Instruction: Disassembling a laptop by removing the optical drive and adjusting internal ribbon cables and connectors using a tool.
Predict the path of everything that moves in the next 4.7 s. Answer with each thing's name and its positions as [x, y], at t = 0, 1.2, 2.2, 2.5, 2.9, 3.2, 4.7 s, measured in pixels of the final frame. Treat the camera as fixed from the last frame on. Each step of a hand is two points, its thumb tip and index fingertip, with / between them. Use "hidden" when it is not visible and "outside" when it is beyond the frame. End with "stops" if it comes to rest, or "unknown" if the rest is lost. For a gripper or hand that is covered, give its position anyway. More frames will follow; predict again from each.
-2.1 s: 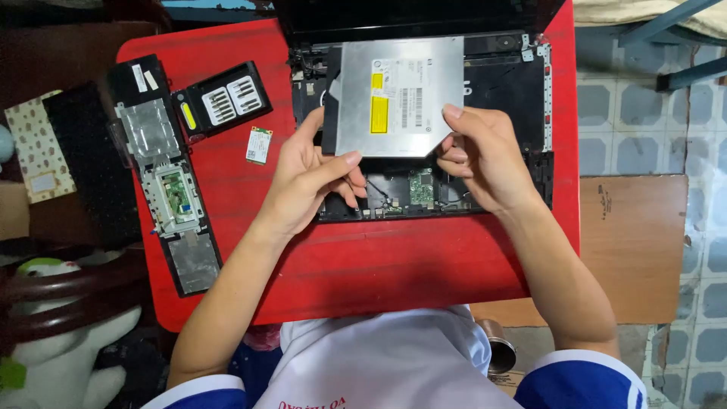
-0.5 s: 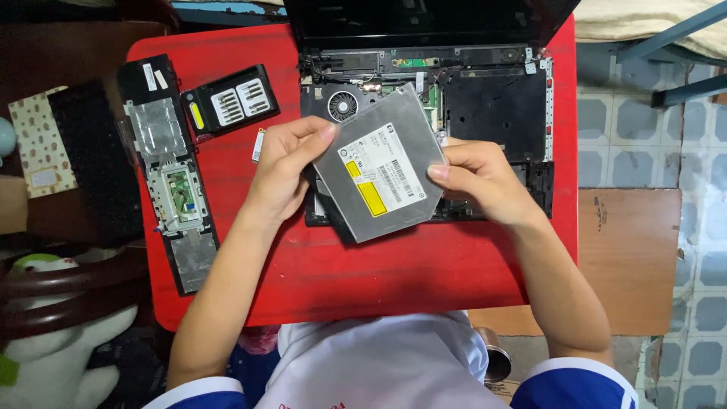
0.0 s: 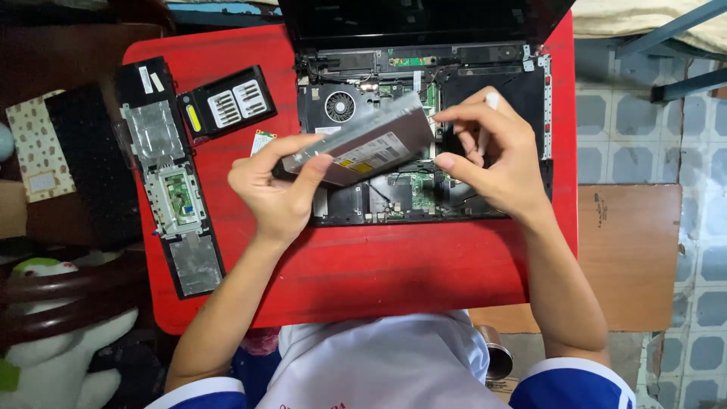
silver optical drive: [361, 145] [384, 173] [381, 169] [382, 168] [384, 156] [384, 135] [369, 121]
white screwdriver: [486, 123] [489, 133] [498, 123] [486, 122] [469, 121] [472, 114] [531, 58]
left hand: [331, 154]/[319, 140] [373, 182]/[363, 165] [366, 182]/[357, 166] [365, 180]/[356, 163] [363, 172]/[354, 154] [345, 152]/[334, 136] [299, 113]/[302, 120]
right hand: [432, 155]/[439, 117] [426, 163]/[430, 147] [437, 156]/[442, 142] [431, 157]/[434, 143] [423, 153]/[426, 146] [425, 150]/[436, 140] [511, 47]/[514, 52]

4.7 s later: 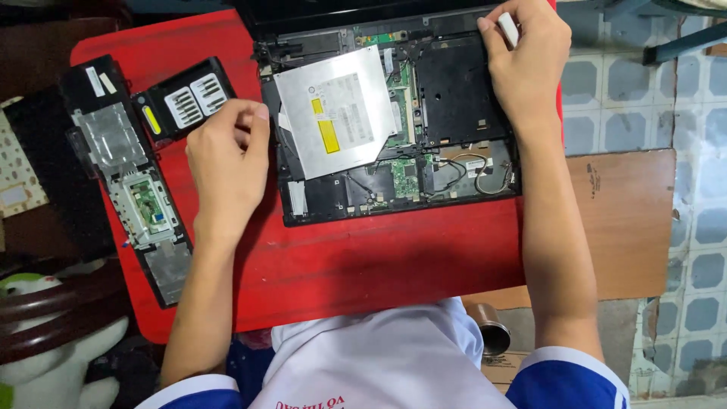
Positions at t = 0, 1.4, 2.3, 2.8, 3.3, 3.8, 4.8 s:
white screwdriver: [509, 31] [405, 142] [419, 119] [431, 128] [424, 126] [422, 127] [441, 110]
left hand: [259, 111]/[265, 117] [353, 163]/[355, 133] stops
right hand: [487, 19]/[491, 25] [402, 146]/[400, 144] [398, 117]/[399, 130] [421, 103]/[410, 133] [409, 106]/[408, 133] [408, 110]/[406, 137] [424, 99]/[431, 115]

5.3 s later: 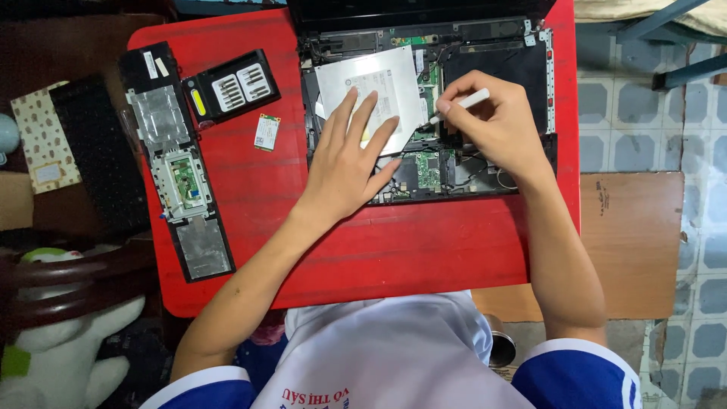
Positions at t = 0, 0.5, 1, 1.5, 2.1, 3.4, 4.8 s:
left hand: [400, 155]/[394, 120] [400, 156]/[395, 123] [397, 152]/[395, 122] [396, 151]/[395, 121] [395, 151]/[395, 121] [395, 151]/[395, 122] [400, 159]/[410, 126]

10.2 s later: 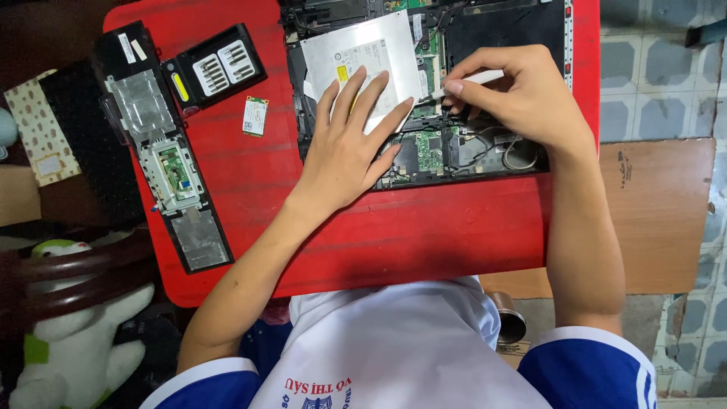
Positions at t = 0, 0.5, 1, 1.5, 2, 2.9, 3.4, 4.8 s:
left hand: [398, 139]/[410, 101] [413, 142]/[420, 89] [415, 142]/[425, 89] [413, 142]/[423, 90] [410, 143]/[420, 93] stops
right hand: [447, 83]/[444, 90] [445, 83]/[442, 91] [451, 81]/[450, 88] [459, 75]/[460, 82] [457, 75]/[455, 84] [453, 78]/[452, 87] [448, 83]/[448, 87] [441, 91]/[444, 96]

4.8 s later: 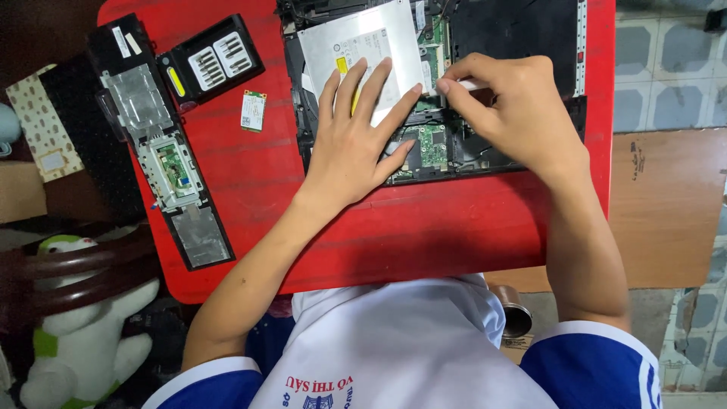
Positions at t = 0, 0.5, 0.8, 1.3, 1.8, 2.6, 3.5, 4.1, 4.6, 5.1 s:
white screwdriver: [463, 85] [467, 83] [466, 86] [451, 94] [417, 89] [428, 92] [431, 93] [426, 82] stops
right hand: [444, 83]/[447, 88] [447, 81]/[452, 84] [449, 84]/[452, 89] [436, 82]/[447, 78] [420, 86]/[433, 84] [432, 90]/[439, 85] [420, 95]/[420, 70] [425, 87]/[419, 64] [427, 85]/[431, 80] [431, 85]/[428, 74]

